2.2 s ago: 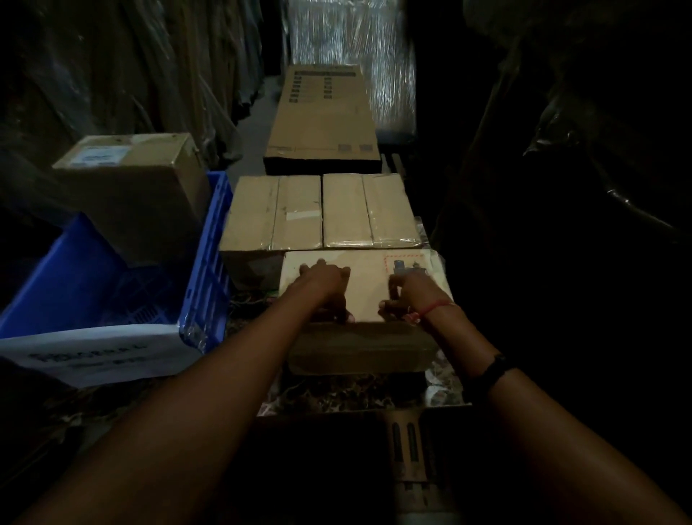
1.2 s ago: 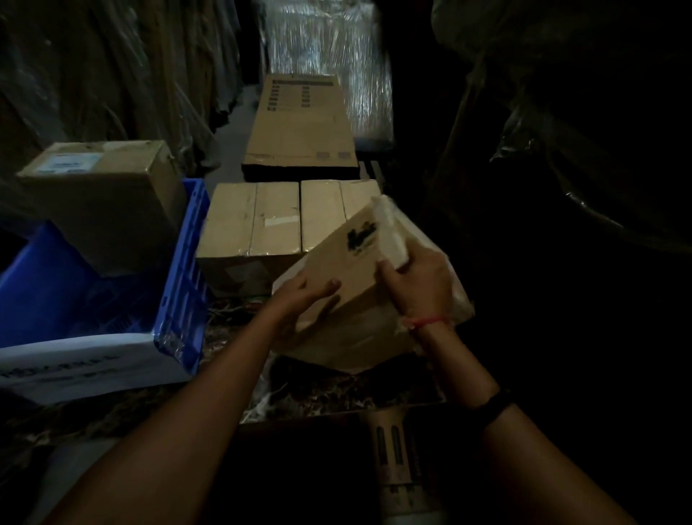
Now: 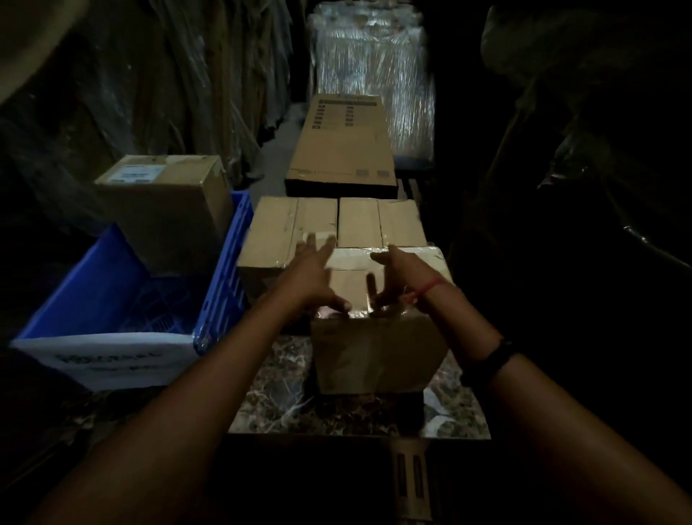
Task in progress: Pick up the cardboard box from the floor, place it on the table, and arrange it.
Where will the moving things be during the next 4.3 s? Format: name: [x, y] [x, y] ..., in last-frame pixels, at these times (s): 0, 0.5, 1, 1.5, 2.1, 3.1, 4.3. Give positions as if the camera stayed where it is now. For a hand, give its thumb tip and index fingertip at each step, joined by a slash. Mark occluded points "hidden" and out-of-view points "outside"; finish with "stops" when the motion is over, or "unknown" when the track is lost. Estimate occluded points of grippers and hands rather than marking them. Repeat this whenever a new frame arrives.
cardboard box with peeled patches: [381, 318] [380, 321] [380, 321] [380, 323] [372, 357] [364, 350] [361, 364]

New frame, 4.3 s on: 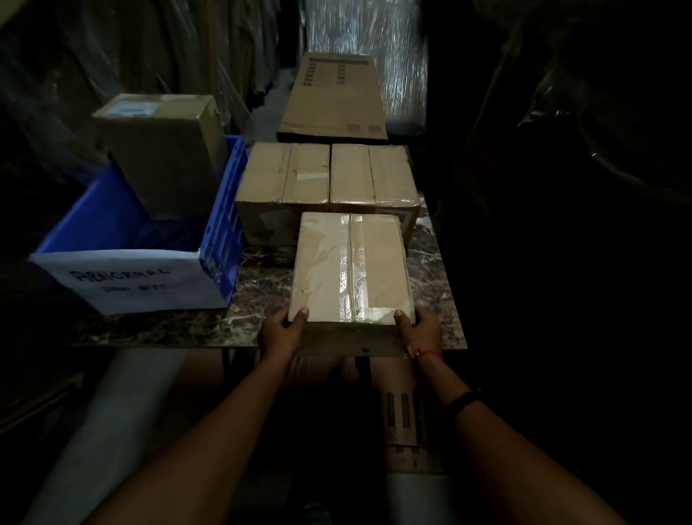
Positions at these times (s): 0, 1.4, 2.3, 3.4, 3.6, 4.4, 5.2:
cardboard box with peeled patches: [353, 281] [356, 218] [354, 208] [356, 206] [356, 207] [358, 222] [354, 294]
left hand: [305, 309]/[297, 307] [328, 161]/[298, 179] [345, 159]/[345, 146] [329, 179]/[295, 157] [327, 180]/[303, 188] [321, 218]/[303, 209] [310, 364]/[302, 339]
right hand: [397, 314]/[401, 317] [387, 178]/[405, 180] [374, 167]/[384, 143] [389, 181]/[421, 164] [386, 184]/[397, 186] [393, 217]/[407, 210] [393, 368]/[409, 335]

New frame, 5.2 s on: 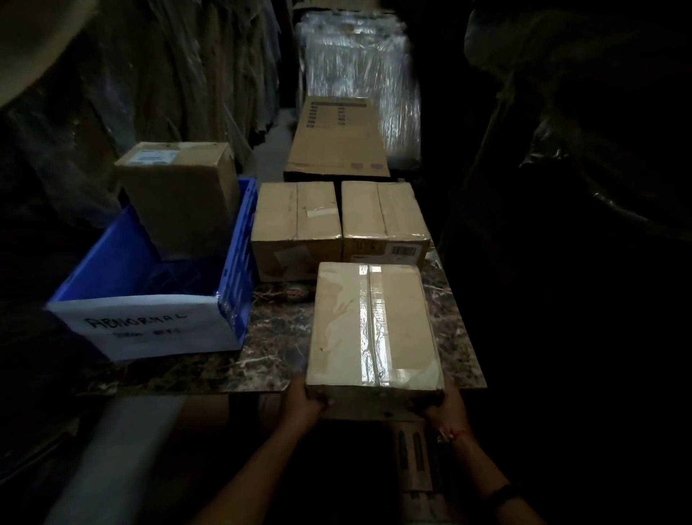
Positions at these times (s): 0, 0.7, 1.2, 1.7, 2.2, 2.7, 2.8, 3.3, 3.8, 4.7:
cardboard box with peeled patches: [374, 336] [348, 234] [310, 204] [300, 197] [306, 204] [306, 206] [304, 205] [306, 200] [309, 194] [309, 194]
left hand: [331, 410]/[321, 383] [292, 300]/[278, 272] [265, 233]/[258, 218] [263, 210]/[255, 199] [259, 213]/[253, 200] [259, 212]/[253, 201] [258, 211]/[251, 201] [265, 216]/[243, 210] [277, 249]/[255, 239] outside
right hand: [417, 413]/[430, 376] [391, 310]/[402, 272] [348, 228]/[353, 204] [333, 205]/[336, 186] [330, 215]/[336, 196] [327, 216]/[338, 195] [328, 216]/[337, 196] [323, 216]/[345, 209] [305, 262]/[312, 259] outside

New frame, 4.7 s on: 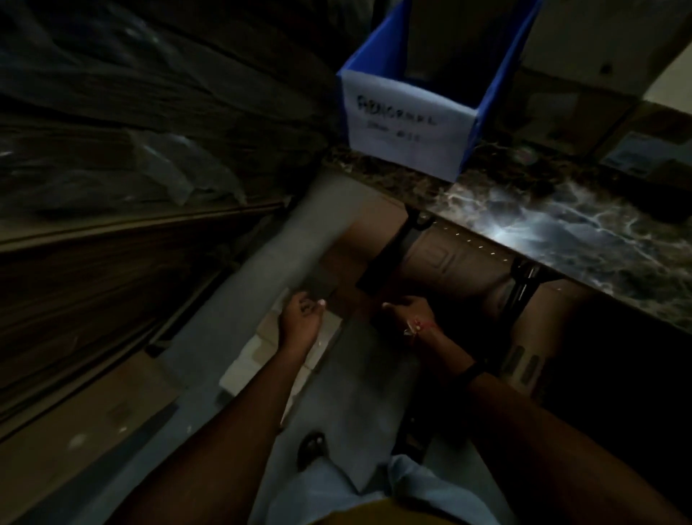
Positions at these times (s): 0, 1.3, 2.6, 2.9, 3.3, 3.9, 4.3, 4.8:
taped PICO cardboard box: [303, 323] [303, 323] [298, 328] [300, 328] [296, 322] [277, 289] [281, 272] [425, 324]
left hand: [323, 303]/[311, 295] [258, 308]/[255, 302] [291, 319]/[271, 304] [290, 318]/[276, 313] [284, 311]/[273, 304] [253, 272]/[240, 266] [244, 251]/[234, 231] [386, 295]/[348, 263]
right hand: [379, 307]/[385, 309] [305, 317]/[319, 320] [312, 337]/[322, 343] [315, 336]/[328, 339] [312, 333]/[322, 337] [298, 305]/[314, 309] [315, 298]/[333, 304] [484, 366]/[507, 371]

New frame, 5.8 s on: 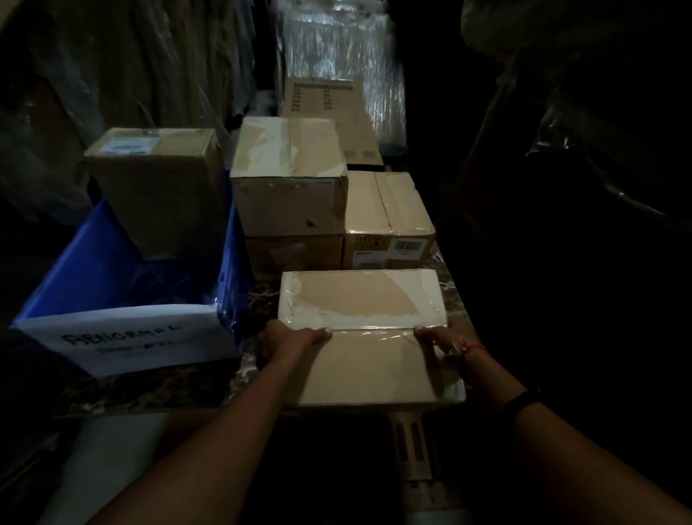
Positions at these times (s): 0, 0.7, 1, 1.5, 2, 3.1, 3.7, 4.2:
taped PICO cardboard box: [365, 337] [377, 321] stops
left hand: [329, 327]/[283, 328] [351, 307]/[315, 309] [351, 307]/[315, 308] [361, 336]/[359, 262] [355, 339]/[347, 269] [361, 347]/[328, 287] [357, 352]/[337, 301] [333, 388]/[329, 333]
right hand: [416, 332]/[422, 331] [419, 308]/[422, 315] [415, 310]/[421, 316] [375, 308]/[360, 274] [371, 306]/[354, 274] [396, 320]/[415, 280] [406, 319]/[418, 285] [424, 367]/[438, 327]

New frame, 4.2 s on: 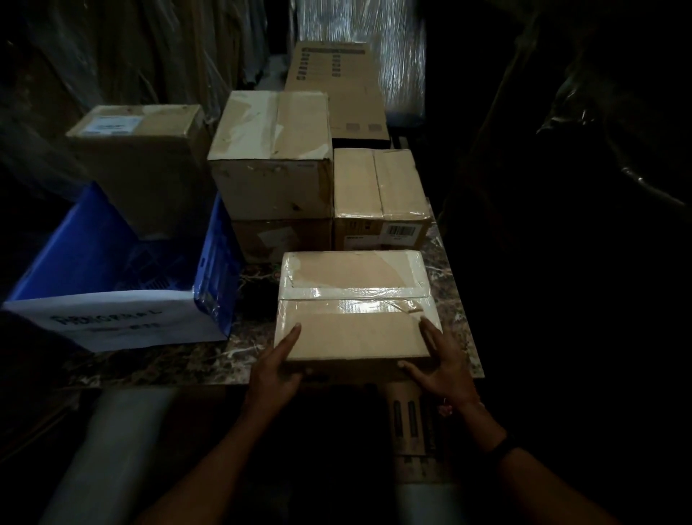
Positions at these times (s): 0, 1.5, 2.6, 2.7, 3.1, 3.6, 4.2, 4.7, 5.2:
taped PICO cardboard box: [355, 313] [361, 285] [363, 287] [363, 287] [363, 287] [363, 284] [355, 302] stops
left hand: [308, 376]/[303, 324] [328, 260]/[308, 229] unknown
right hand: [398, 361]/[420, 320] [395, 250]/[413, 225] [405, 255]/[410, 244] [406, 256]/[409, 244] [402, 276]/[414, 249] [420, 328]/[436, 304] [413, 271]/[422, 272] [404, 282]/[411, 277] [357, 300]/[350, 255]

